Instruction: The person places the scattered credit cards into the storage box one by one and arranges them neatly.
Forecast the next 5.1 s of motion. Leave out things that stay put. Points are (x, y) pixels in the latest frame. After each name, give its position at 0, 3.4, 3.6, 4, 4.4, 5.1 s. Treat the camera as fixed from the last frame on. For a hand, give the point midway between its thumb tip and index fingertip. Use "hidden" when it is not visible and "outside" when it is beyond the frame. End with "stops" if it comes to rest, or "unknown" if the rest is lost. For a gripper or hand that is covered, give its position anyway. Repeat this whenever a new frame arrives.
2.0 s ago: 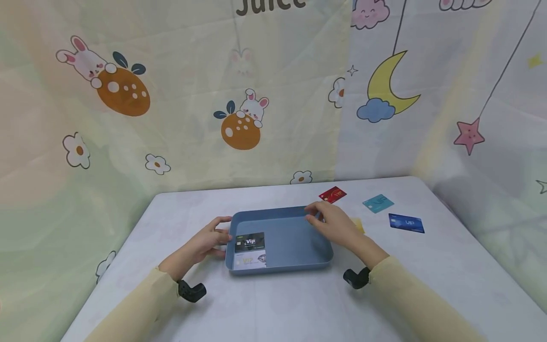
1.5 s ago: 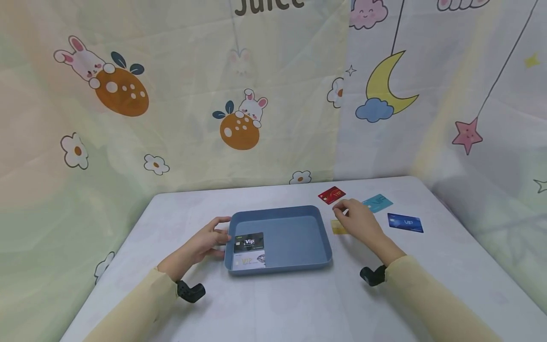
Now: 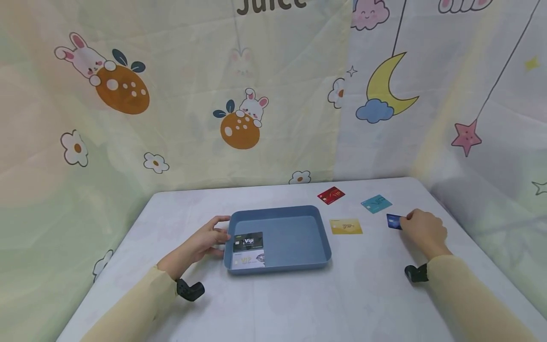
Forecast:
dark blue VIP card: (397, 221) (388, 216) (385, 213) (374, 210) (362, 208) (340, 208)
right hand: (414, 223) (412, 214) (408, 214) (396, 211) (384, 208) (361, 206)

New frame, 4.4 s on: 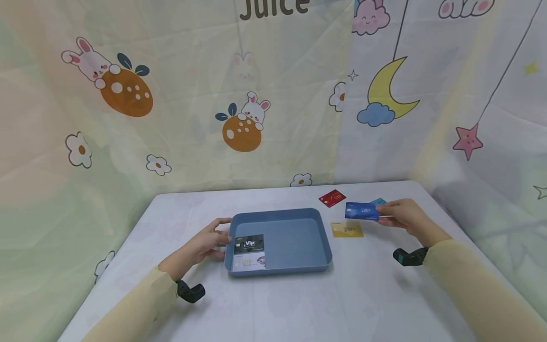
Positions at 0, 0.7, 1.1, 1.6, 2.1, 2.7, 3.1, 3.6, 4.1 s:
dark blue VIP card: (362, 211) (341, 211) (333, 212) (320, 214) (309, 217) (298, 220) (294, 222) (288, 222) (281, 223)
right hand: (385, 211) (362, 209) (352, 210) (338, 211) (326, 213) (313, 217) (308, 219) (300, 221) (294, 222)

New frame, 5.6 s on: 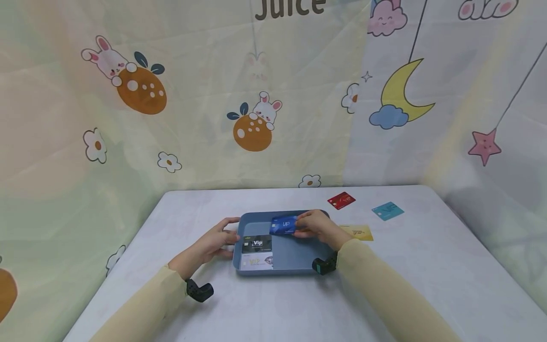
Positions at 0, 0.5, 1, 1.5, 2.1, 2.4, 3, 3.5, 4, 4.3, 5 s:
dark blue VIP card: (284, 225) (281, 226) (275, 227) (269, 228) (262, 229) stops
right hand: (298, 224) (296, 224) (292, 223) (285, 224) (280, 224) (281, 223) (289, 221) (296, 220) (312, 215) (322, 213) (351, 217)

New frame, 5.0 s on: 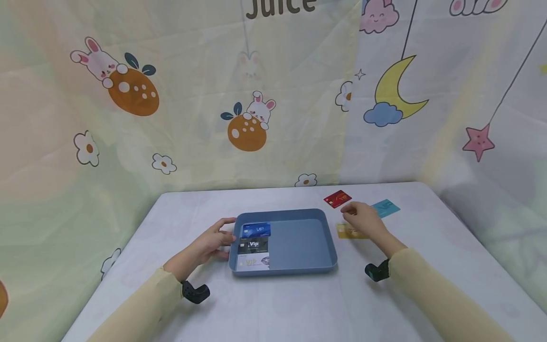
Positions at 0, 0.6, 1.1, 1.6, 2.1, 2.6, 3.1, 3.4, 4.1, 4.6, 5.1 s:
gold VIP card: (349, 232) (349, 232) (350, 232) (351, 230) (354, 229) (354, 224) (353, 217) (350, 216) (334, 221) (320, 227) (305, 236)
right hand: (346, 215) (356, 229) (357, 233) (356, 231) (358, 225) (363, 215) (362, 209) (359, 208) (343, 212) (327, 218) (312, 226)

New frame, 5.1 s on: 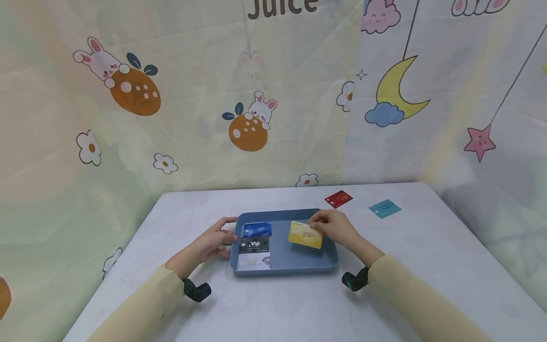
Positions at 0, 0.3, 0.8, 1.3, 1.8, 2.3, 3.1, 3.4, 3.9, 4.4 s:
gold VIP card: (306, 236) (301, 239) (296, 247) (291, 255) (290, 259) stops
right hand: (313, 226) (308, 230) (301, 237) (296, 244) (294, 250) (292, 252) (295, 246) (297, 244) (306, 232) (325, 215)

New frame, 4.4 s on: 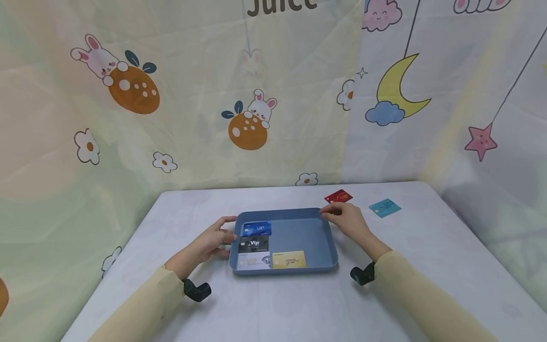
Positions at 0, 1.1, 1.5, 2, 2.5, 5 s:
right hand: (325, 215) (367, 209) (380, 208) (393, 208) (395, 207) (399, 208)

